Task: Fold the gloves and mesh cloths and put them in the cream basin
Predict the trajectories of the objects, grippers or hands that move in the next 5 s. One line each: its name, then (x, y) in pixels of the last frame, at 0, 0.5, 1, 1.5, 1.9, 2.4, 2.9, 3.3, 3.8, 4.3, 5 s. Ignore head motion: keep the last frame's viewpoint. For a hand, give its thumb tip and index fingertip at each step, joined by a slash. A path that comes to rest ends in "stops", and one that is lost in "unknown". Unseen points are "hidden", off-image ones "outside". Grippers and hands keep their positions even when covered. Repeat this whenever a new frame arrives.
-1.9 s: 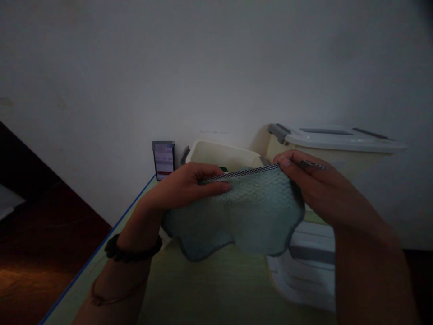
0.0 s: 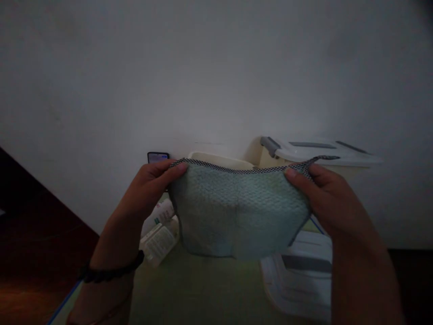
green mesh cloth with checkered trim: (238, 211) (237, 205) (237, 216) (234, 228) (231, 225) (225, 241) (222, 244) (205, 238) (211, 233) (239, 238) (233, 234)
left hand: (186, 168)/(189, 171) (202, 173)/(187, 179) (223, 191)/(226, 188) (231, 205)/(246, 195) (226, 198)/(224, 198) (231, 206)/(242, 202) (220, 203)/(230, 200) (203, 189)/(209, 192) (199, 185)/(206, 186) (210, 203)/(209, 192) (204, 195)/(209, 192)
right hand: (283, 170)/(282, 177) (287, 164)/(296, 168) (252, 184)/(258, 188) (238, 206)/(238, 206) (242, 201)/(244, 202) (240, 202)/(233, 202) (237, 205)/(238, 182) (249, 209)/(252, 204) (250, 218)/(256, 222) (259, 199)/(272, 205) (258, 204)/(270, 199)

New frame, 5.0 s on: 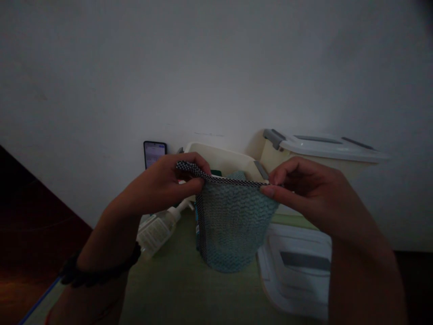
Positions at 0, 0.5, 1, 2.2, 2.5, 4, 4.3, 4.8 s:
green mesh cloth with checkered trim: (233, 224) (228, 224) (230, 226) (230, 246) (229, 241) (217, 230) (217, 220) (205, 205)
left hand: (203, 183)/(209, 180) (201, 182)/(206, 179) (207, 193)/(214, 184) (243, 203)/(236, 200) (242, 195)/(234, 196) (228, 168)/(216, 182) (209, 151)/(204, 163) (176, 132)/(172, 152)
right hand: (262, 193)/(275, 188) (259, 197)/(266, 193) (259, 196)/(267, 183) (235, 200)/(242, 192) (234, 201)/(241, 184) (226, 197)/(232, 207) (225, 219)/(233, 223) (238, 229)/(236, 225)

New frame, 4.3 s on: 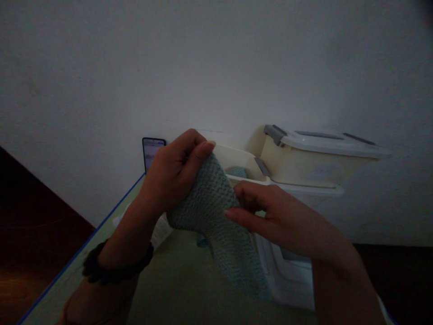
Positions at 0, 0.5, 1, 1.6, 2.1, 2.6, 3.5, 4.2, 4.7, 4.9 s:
green mesh cloth with checkered trim: (218, 217) (205, 201) (213, 198) (256, 243) (242, 224) (234, 223) (239, 237) (240, 238) (240, 233) (239, 234)
left hand: (208, 146)/(203, 159) (175, 127)/(171, 148) (162, 123)/(159, 146) (224, 185)/(212, 185) (205, 206)/(193, 191) (196, 202)/(195, 200) (206, 222)/(198, 191) (201, 265)/(225, 256) (200, 248)/(215, 245) (198, 239)/(205, 239)
right hand: (226, 216)/(234, 220) (239, 225)/(237, 222) (267, 218)/(266, 221) (310, 257)/(294, 240) (269, 217)/(268, 213) (270, 214)/(273, 212) (268, 215)/(270, 207) (266, 224)/(264, 222) (235, 272)/(229, 264) (239, 262)/(232, 263)

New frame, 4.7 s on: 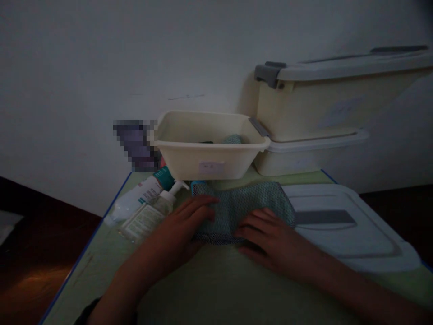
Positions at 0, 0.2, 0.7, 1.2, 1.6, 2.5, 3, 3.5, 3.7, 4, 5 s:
green mesh cloth with checkered trim: (241, 208) (240, 209) (242, 205) (249, 207) (250, 205) (249, 206) (236, 208) (219, 219) (222, 222) (231, 220) (231, 218)
left hand: (199, 231)/(213, 226) (193, 223)/(200, 222) (194, 224)/(202, 215) (202, 229)/(214, 219) (211, 232)/(217, 234) (208, 229)/(213, 230) (187, 221)/(200, 214) unknown
right hand: (241, 247)/(234, 240) (244, 237)/(237, 238) (216, 234)/(214, 231) (231, 243)/(227, 242) (232, 241)/(229, 240) (228, 249)/(219, 232) (240, 233)/(227, 228) (255, 235)/(244, 229) (250, 214)/(244, 215) (255, 197)/(252, 188) (254, 198)/(254, 185)

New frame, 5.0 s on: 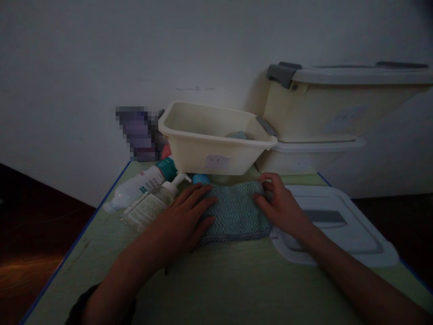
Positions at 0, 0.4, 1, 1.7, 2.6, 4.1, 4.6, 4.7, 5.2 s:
green mesh cloth with checkered trim: (233, 212) (235, 212) (225, 202) (219, 199) (241, 238) (248, 199) (233, 199) (231, 203) (233, 190)
left hand: (213, 219)/(218, 201) (216, 219)/(218, 199) (232, 229)/(236, 223) (229, 235)/(239, 236) (231, 234)/(231, 234) (207, 217)/(198, 209) (183, 170)/(185, 170) (185, 170)/(188, 170) (183, 170)/(186, 162)
right hand: (256, 194)/(256, 182) (254, 199)/(253, 196) (245, 230)/(242, 226) (244, 234)/(239, 235) (255, 229)/(253, 227) (312, 154)/(309, 161) (279, 168)/(274, 175) (273, 177)/(269, 178) (285, 162)/(267, 169)

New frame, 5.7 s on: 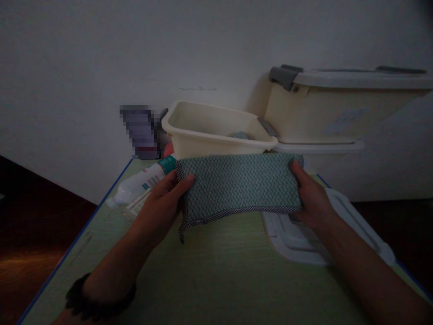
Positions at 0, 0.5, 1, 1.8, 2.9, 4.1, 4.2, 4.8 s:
green mesh cloth with checkered trim: (240, 186) (238, 189) (236, 188) (231, 191) (231, 197) (230, 197) (231, 196) (239, 200)
left hand: (195, 177)/(199, 167) (191, 173)/(196, 164) (194, 171)/(198, 167) (179, 164)/(189, 169) (196, 177)/(197, 172) (185, 177)/(191, 173) (183, 176)/(189, 171) (186, 177)/(192, 173)
right hand: (291, 160)/(273, 167) (274, 170)/(269, 173) (284, 162)/(270, 166) (278, 167)/(268, 167) (272, 171)/(264, 172) (272, 174)/(273, 178) (273, 172)/(273, 178) (301, 173)/(287, 175)

